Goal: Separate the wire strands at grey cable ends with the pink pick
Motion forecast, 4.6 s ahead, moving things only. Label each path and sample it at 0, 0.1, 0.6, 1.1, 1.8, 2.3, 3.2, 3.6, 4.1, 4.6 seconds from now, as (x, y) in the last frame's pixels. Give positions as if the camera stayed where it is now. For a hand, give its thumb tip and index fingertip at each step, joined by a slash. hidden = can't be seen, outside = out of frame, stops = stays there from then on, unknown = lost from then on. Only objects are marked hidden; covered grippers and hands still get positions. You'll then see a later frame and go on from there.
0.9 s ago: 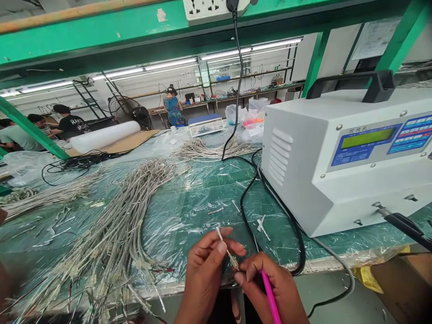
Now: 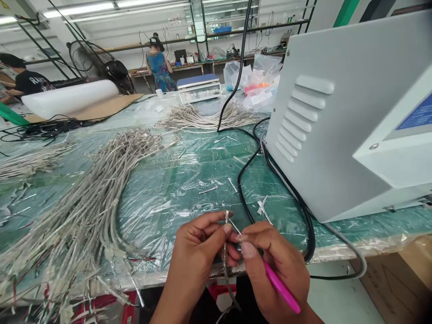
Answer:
pink-handled pick: (268, 272) (267, 270) (270, 256) (266, 276) (266, 275) (264, 272) (272, 281) (270, 276) (279, 287) (270, 273)
grey cable with stripped end: (225, 265) (226, 264) (227, 267) (225, 266) (228, 266) (229, 267) (217, 271) (219, 272) (216, 275) (215, 274)
left hand: (237, 226)/(236, 218) (237, 226)/(235, 217) (237, 228)/(236, 221) (232, 228)/(233, 224) (236, 227)/(234, 225) (235, 225)/(234, 226) (233, 227)/(220, 222) (234, 231)/(232, 228) (235, 231)/(232, 222) (232, 234)/(233, 237)
right hand: (247, 246)/(242, 257) (245, 246)/(242, 258) (251, 234)/(247, 242) (246, 252)/(239, 263) (248, 250)/(240, 262) (247, 248)/(237, 258) (254, 252)/(245, 264) (253, 245)/(242, 260) (257, 260)/(244, 265) (254, 246)/(243, 259)

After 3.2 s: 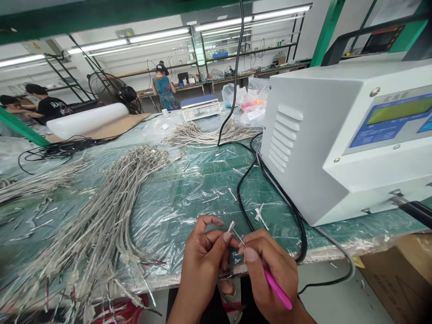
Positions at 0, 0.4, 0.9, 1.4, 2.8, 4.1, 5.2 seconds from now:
left hand: (233, 230)/(222, 227) (233, 234)/(232, 232) (235, 233)/(232, 227) (232, 236)/(233, 240) (232, 231)/(230, 233) stops

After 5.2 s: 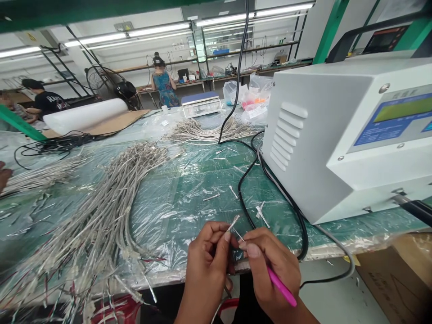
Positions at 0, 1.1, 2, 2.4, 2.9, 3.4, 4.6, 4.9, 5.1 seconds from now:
pink-handled pick: (267, 269) (269, 269) (267, 257) (274, 271) (267, 270) (266, 262) (267, 267) (265, 264) (265, 263)
left hand: (234, 230)/(232, 232) (235, 231)/(233, 232) (234, 232)/(232, 234) (231, 229)/(228, 231) (235, 230)/(231, 231) (236, 230)/(231, 232) (236, 237)/(238, 236) stops
right hand: (253, 246)/(242, 251) (255, 245)/(243, 251) (254, 229)/(245, 240) (258, 247)/(246, 253) (252, 247)/(242, 257) (253, 237)/(242, 246) (252, 245)/(241, 253) (251, 241)/(240, 251) (251, 240)/(240, 251)

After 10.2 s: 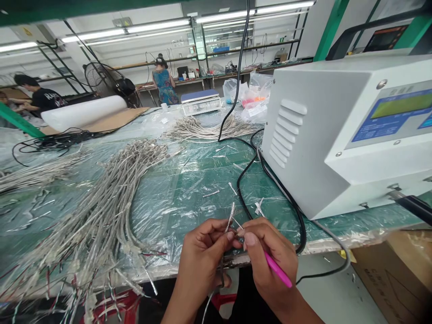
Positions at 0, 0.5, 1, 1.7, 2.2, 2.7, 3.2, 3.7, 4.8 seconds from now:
pink-handled pick: (265, 256) (264, 256) (262, 251) (275, 245) (255, 232) (262, 228) (253, 232) (253, 218) hidden
grey cable with stripped end: (222, 258) (222, 257) (222, 257) (217, 262) (219, 259) (219, 259) (220, 260) (215, 265) (207, 266)
left hand: (239, 233)/(236, 227) (237, 231)/(235, 225) (235, 233)/(235, 229) (230, 230)/(225, 223) (226, 231)/(227, 216) (227, 236)/(228, 217) (230, 237)/(231, 219) (214, 235)/(216, 221) (216, 237)/(214, 217)
right hand: (248, 236)/(241, 244) (246, 238)/(239, 243) (246, 233)/(240, 243) (257, 218)/(249, 225) (242, 218)/(237, 218) (246, 210)/(236, 211) (235, 220)/(237, 236) (238, 212)/(238, 223) unknown

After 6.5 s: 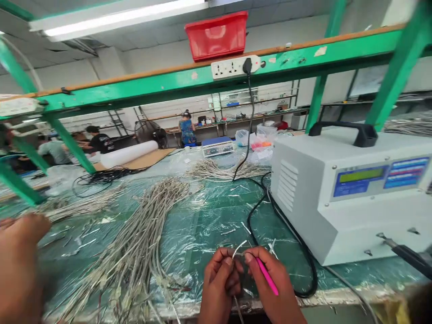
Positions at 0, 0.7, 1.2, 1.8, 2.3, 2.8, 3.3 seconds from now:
pink-handled pick: (263, 270) (266, 285) (264, 282) (264, 284) (264, 281) (278, 265) (270, 285)
left hand: (233, 257)/(233, 260) (238, 264)/(236, 251) (240, 261)/(238, 254) (240, 260)/(238, 253) (240, 262)/(238, 254) (240, 258)/(241, 255) (241, 261)/(236, 253)
right hand: (247, 256)/(244, 268) (252, 274)/(246, 271) (250, 271)/(244, 267) (249, 271)/(244, 267) (250, 270)/(245, 266) (263, 249)/(259, 247) (256, 269)/(248, 272)

